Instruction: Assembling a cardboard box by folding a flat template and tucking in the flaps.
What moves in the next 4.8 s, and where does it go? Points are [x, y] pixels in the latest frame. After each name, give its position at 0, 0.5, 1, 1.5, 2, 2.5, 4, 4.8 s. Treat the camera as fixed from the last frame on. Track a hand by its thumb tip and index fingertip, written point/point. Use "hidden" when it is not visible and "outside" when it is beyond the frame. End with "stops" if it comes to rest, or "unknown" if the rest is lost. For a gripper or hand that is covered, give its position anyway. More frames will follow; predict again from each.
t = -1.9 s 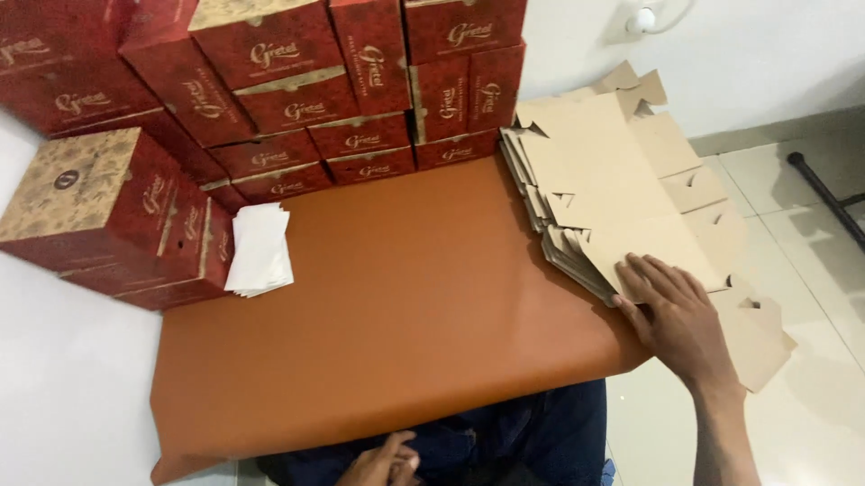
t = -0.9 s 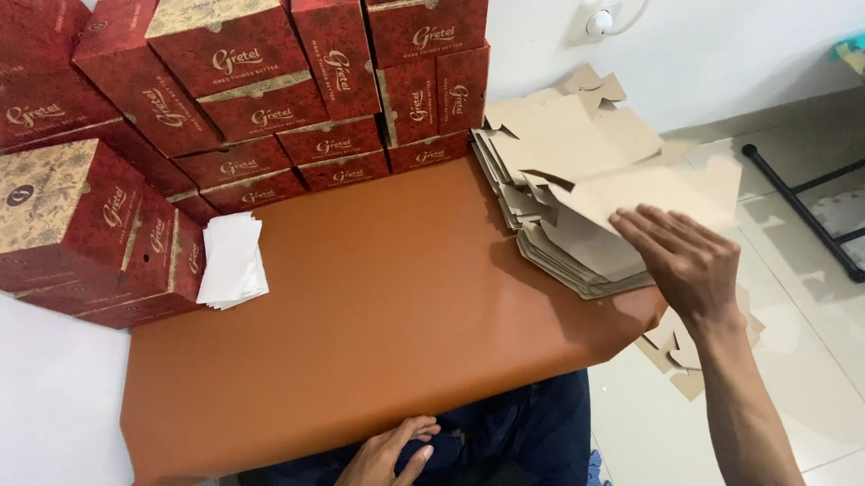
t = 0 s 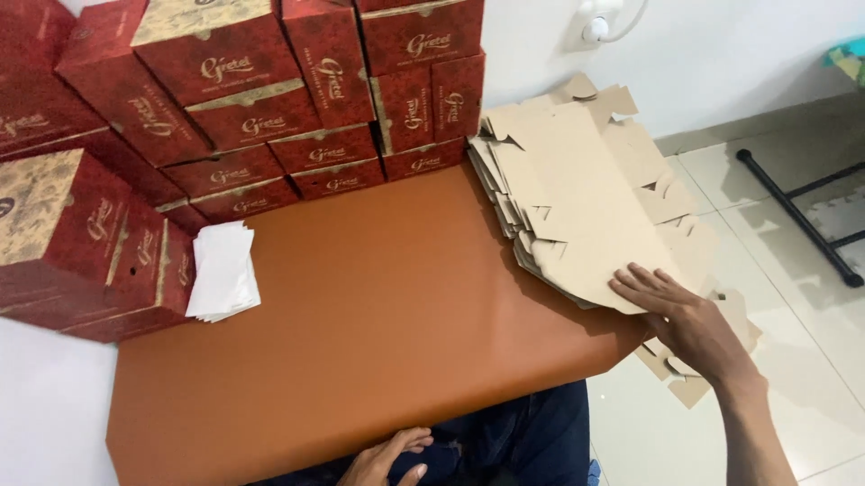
die-cut cardboard box template: [595, 209] [597, 192] [594, 176] [590, 270] [484, 310] [392, 317] [390, 302] [386, 306]
left hand: [420, 469]/[427, 432] [425, 470]/[429, 431] [425, 479]/[430, 439] [418, 480]/[417, 431] [415, 425]/[390, 352] [346, 394]/[313, 361] [403, 425]/[383, 373] [404, 425]/[385, 371]
right hand: [645, 307]/[612, 282] [690, 244]/[716, 292] [652, 244]/[648, 235] [628, 368]/[595, 353] [502, 461]/[477, 447] [462, 454]/[456, 388] [484, 370]/[501, 328] [434, 419]/[427, 353]

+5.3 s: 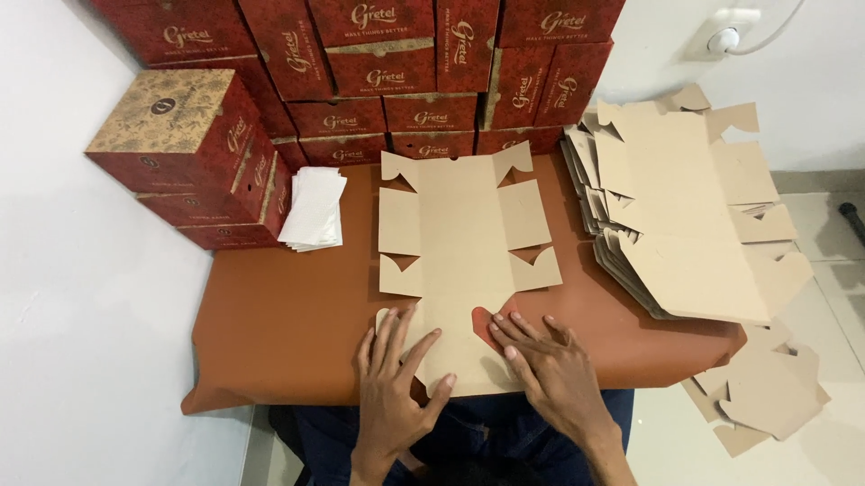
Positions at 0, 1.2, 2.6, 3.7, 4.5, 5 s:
left hand: [452, 374]/[441, 331] [477, 385]/[459, 332] [419, 346]/[409, 304] [452, 370]/[434, 332] [454, 363]/[433, 333] [438, 357]/[433, 332]
right hand: [506, 351]/[489, 324] [503, 346]/[493, 325] [529, 350]/[538, 307] [491, 363]/[505, 347] [492, 373]/[503, 348] [520, 306]/[554, 261]

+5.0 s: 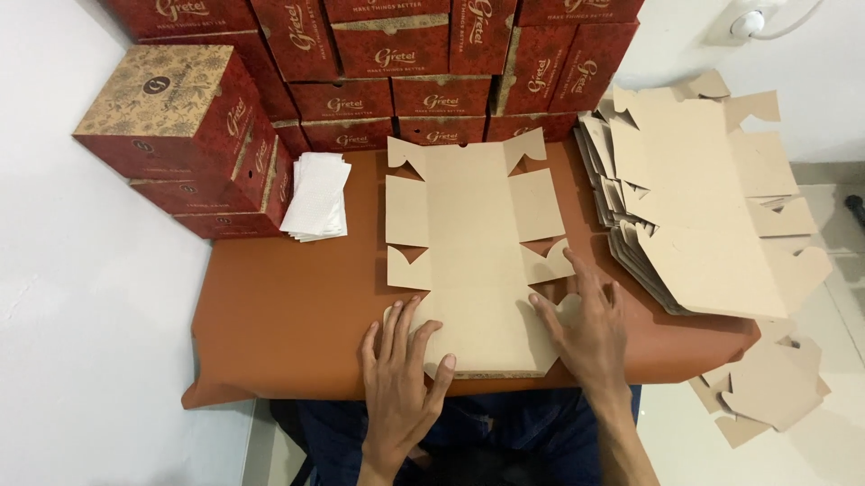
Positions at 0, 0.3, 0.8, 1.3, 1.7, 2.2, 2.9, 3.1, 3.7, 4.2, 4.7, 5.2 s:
die-cut cardboard box template: [474, 252] [473, 251] [474, 253] [479, 249] [479, 251] [479, 256] [480, 277] [481, 307] [481, 260] [476, 261] [475, 258] [470, 257]
left hand: [451, 354]/[444, 328] [450, 354]/[443, 328] [427, 311]/[396, 284] [485, 311]/[467, 269] [473, 303]/[457, 249] [424, 296]/[406, 275] [409, 384]/[428, 325] [375, 368]/[420, 355] [409, 246]/[400, 228] [422, 255]/[399, 217] [465, 295]/[454, 238] [469, 298]/[445, 237]
right hand: [532, 300]/[569, 255] [494, 302]/[498, 258] [493, 308]/[489, 273] [496, 308]/[491, 273] [497, 309]/[480, 274] [537, 307]/[551, 269] [553, 387]/[540, 326] [581, 384]/[547, 361] [537, 233]/[565, 207] [491, 262]/[525, 217] [488, 267]/[498, 233] [482, 298]/[496, 232]

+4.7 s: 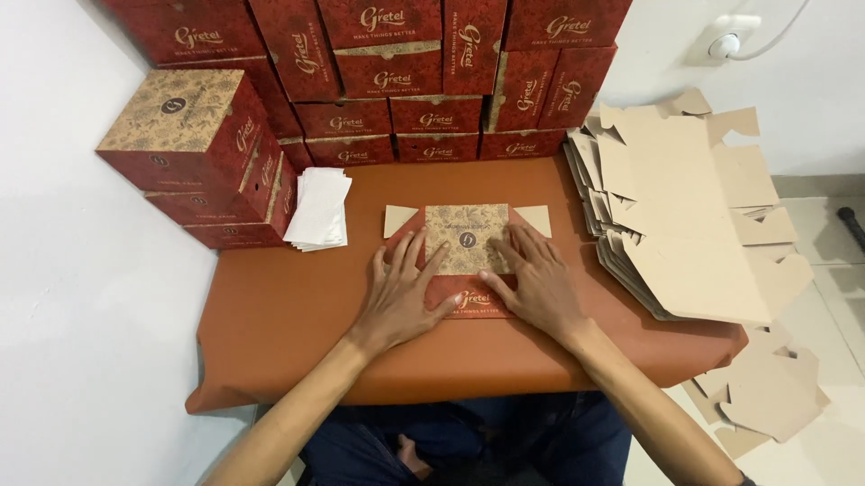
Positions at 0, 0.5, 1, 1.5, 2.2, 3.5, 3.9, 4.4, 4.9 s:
left hand: [459, 302]/[448, 248] [463, 305]/[440, 247] [440, 281]/[418, 236] [430, 277]/[401, 203] [411, 268]/[415, 253] [473, 301]/[461, 273] [481, 306]/[461, 274] [475, 319]/[459, 275] [465, 312]/[436, 275]
right hand: [480, 276]/[490, 243] [476, 306]/[488, 242] [499, 265]/[507, 228] [505, 269]/[522, 199] [509, 271]/[514, 257] [484, 281]/[494, 281] [496, 258]/[491, 250] [457, 224]/[428, 221] [499, 260]/[493, 246]

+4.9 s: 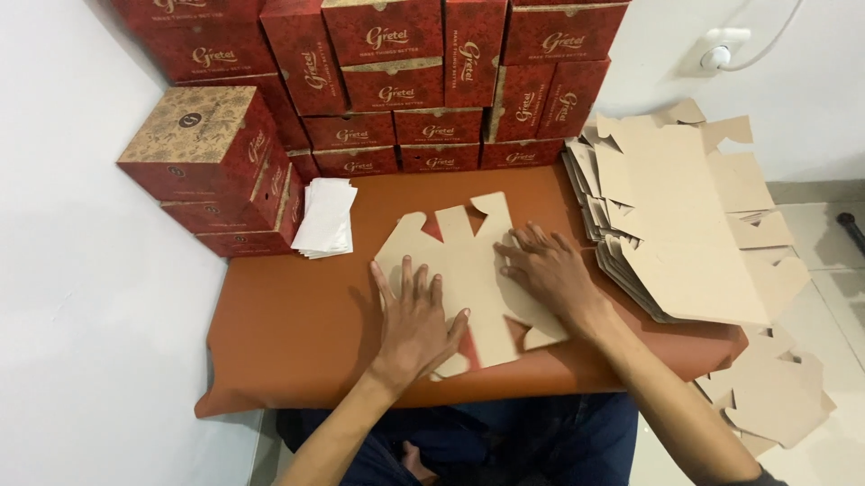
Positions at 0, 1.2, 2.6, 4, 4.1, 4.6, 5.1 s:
die-cut cardboard box template: [466, 283] [468, 254] stops
left hand: [468, 314]/[440, 279] [424, 214]/[448, 189] [458, 333]/[456, 299] [474, 358]/[453, 312] [476, 358]/[455, 313] [481, 359]/[460, 316] [474, 351]/[460, 316]
right hand: [501, 265]/[495, 251] [506, 334]/[497, 316] [498, 352]/[521, 301] [490, 343]/[490, 313] stops

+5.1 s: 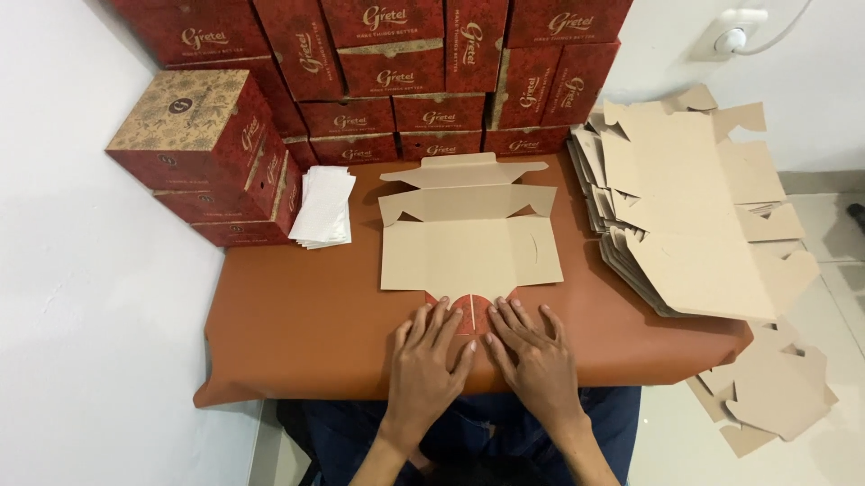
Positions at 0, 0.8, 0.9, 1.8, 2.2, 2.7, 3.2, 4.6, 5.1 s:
die-cut cardboard box template: [469, 240] [474, 240] [474, 241] [471, 252] [469, 249] [468, 249] [467, 258] [465, 267] [466, 267]
left hand: [473, 344]/[459, 308] [410, 325]/[416, 295] [416, 320]/[426, 290] [450, 317]/[440, 309] [461, 307]/[470, 265] [473, 315]/[474, 275] [485, 342]/[481, 321] [469, 349]/[479, 316] [402, 283]/[393, 249]
right hand: [490, 336]/[488, 307] [559, 315]/[554, 289] [552, 315]/[547, 285] [501, 310]/[515, 295] [493, 300]/[487, 264] [479, 308]/[491, 265] [496, 348]/[506, 338] [477, 314]/[484, 267] [477, 311]/[475, 275]

